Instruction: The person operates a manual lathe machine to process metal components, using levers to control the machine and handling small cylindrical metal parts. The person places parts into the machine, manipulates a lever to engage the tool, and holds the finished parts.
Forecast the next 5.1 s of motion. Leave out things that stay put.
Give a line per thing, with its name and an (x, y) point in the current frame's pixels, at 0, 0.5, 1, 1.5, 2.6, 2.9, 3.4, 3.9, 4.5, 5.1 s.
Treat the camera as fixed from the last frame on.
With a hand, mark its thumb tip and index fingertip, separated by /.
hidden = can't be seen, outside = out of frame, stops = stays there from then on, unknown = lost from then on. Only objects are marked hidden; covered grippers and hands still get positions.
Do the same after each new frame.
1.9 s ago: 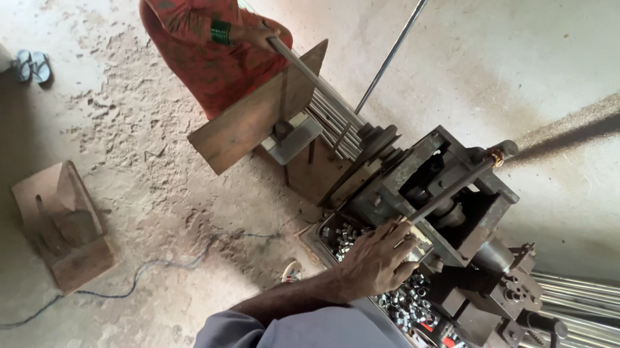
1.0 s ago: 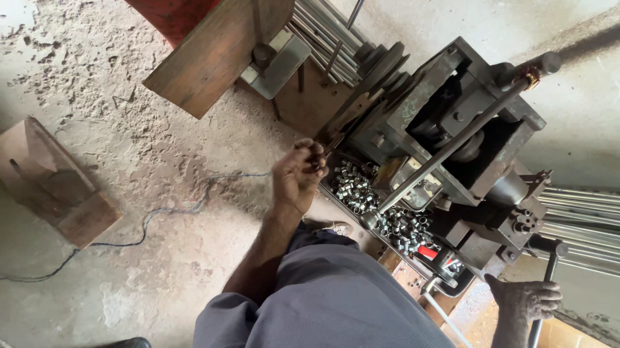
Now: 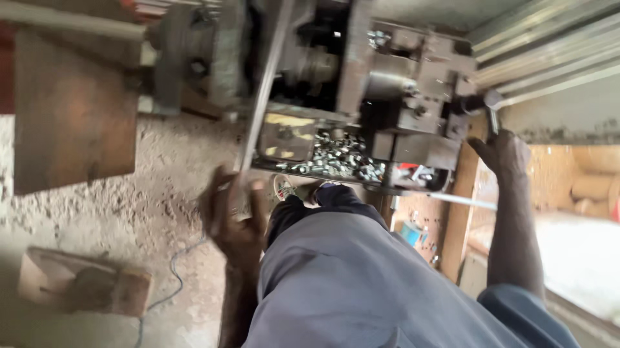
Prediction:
long steel lever with beaded charm: (263, 92) (224, 70) (209, 54) (194, 62) (183, 68) (183, 68) (177, 73) (176, 72) (185, 72) (181, 74)
dark lever handle with round hub: (497, 137) (490, 174) (488, 192) stops
left hand: (252, 184)/(238, 173) (111, 165)/(123, 163) (94, 159)/(89, 146) (65, 144)/(71, 133) (48, 141)/(51, 137) (45, 141)/(38, 133) (44, 147)/(21, 136) (44, 148)/(25, 137) (53, 141)/(27, 132) (45, 159)/(50, 143)
right hand: (469, 143)/(493, 138) (465, 158)/(483, 161) (423, 208)/(435, 194) (360, 210)/(368, 202) (376, 213)/(375, 208) (378, 214)/(366, 225) (416, 209)/(390, 225) (414, 209)/(387, 223) (376, 209)/(366, 213) (355, 213)/(355, 208)

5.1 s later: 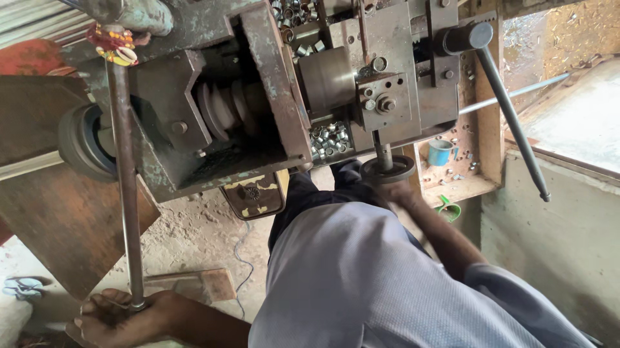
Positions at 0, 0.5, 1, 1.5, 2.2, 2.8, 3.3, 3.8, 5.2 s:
left hand: (91, 330)/(84, 306) (75, 337)/(60, 323) (75, 328)/(72, 314) (74, 329)/(58, 325) (77, 331)/(81, 311) (91, 329)/(91, 318) (77, 331)/(60, 326) (69, 333)/(76, 316) (72, 330)/(89, 312)
right hand: (370, 178)/(369, 168) (370, 188)/(367, 185) (385, 184)/(376, 183) (431, 153)/(403, 169) (395, 170)/(383, 181) (369, 179)/(370, 176) (394, 185)/(389, 186) (415, 161)/(395, 174) (382, 191)/(374, 191)

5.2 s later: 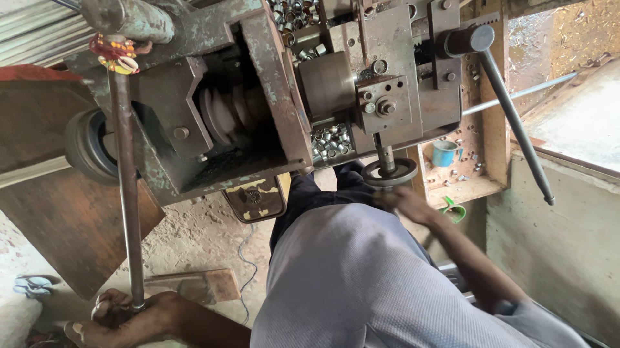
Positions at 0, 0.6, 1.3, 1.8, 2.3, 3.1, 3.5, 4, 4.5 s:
left hand: (80, 326)/(96, 309) (75, 331)/(81, 310) (77, 330)/(63, 315) (77, 330)/(73, 311) (79, 329)/(71, 313) (76, 332)/(69, 311) (77, 333)/(61, 317) (75, 333)/(69, 313) (77, 329)/(64, 316)
right hand: (386, 193)/(377, 193) (387, 189)/(382, 190) (431, 158)/(402, 167) (430, 155)/(405, 168) (380, 173)/(378, 173) (385, 193)/(383, 189) (383, 189)/(379, 194) (431, 154)/(402, 166) (429, 156)/(402, 174)

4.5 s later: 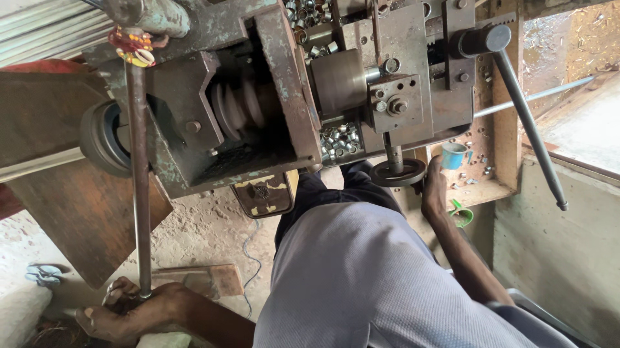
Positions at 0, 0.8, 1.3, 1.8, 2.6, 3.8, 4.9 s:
left hand: (88, 317)/(77, 303) (100, 314)/(97, 299) (88, 314)/(85, 303) (90, 312)/(75, 304) (100, 307)/(80, 299) (83, 313)/(76, 300) (89, 311)/(85, 298)
right hand: (440, 159)/(412, 176) (384, 179)/(380, 173) (403, 182)/(398, 177) (439, 160)/(414, 171) (430, 164)/(407, 183) (406, 183)/(397, 181) (444, 152)/(414, 163)

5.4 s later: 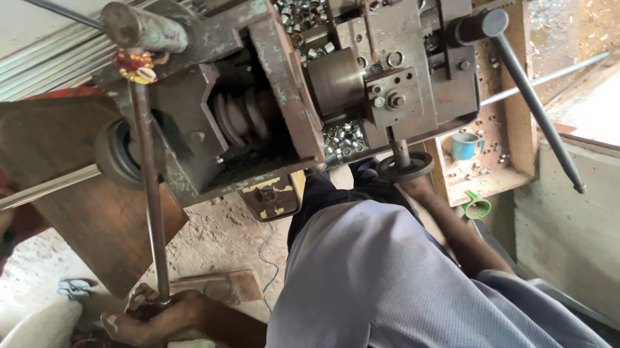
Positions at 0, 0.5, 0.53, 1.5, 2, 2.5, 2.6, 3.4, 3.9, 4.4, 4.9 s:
left hand: (115, 324)/(111, 305) (128, 328)/(121, 311) (129, 326)/(121, 314) (109, 325)/(109, 306) (113, 325)/(109, 307) (112, 322)/(109, 306) (113, 322)/(108, 306) (107, 323)/(105, 308) (110, 321)/(108, 305) stops
right hand: (394, 171)/(390, 169) (398, 167)/(394, 165) (397, 166)/(393, 164) (450, 145)/(418, 156) (444, 148)/(414, 157) (419, 176)/(415, 175) (397, 187)/(397, 187) (388, 179)/(385, 174) (449, 144)/(420, 156) (436, 154)/(418, 176) (406, 182)/(401, 186)

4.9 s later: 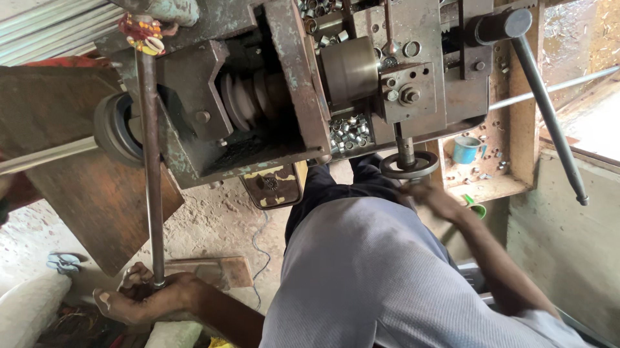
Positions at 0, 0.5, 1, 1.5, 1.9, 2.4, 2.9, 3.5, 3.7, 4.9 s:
right hand: (409, 182)/(403, 186) (385, 184)/(387, 184) (413, 176)/(407, 176) (455, 146)/(423, 156) (429, 160)/(415, 165) (401, 184)/(397, 180) (388, 182)/(389, 180) (445, 154)/(421, 164) (459, 147)/(427, 154) (394, 175)/(388, 171)

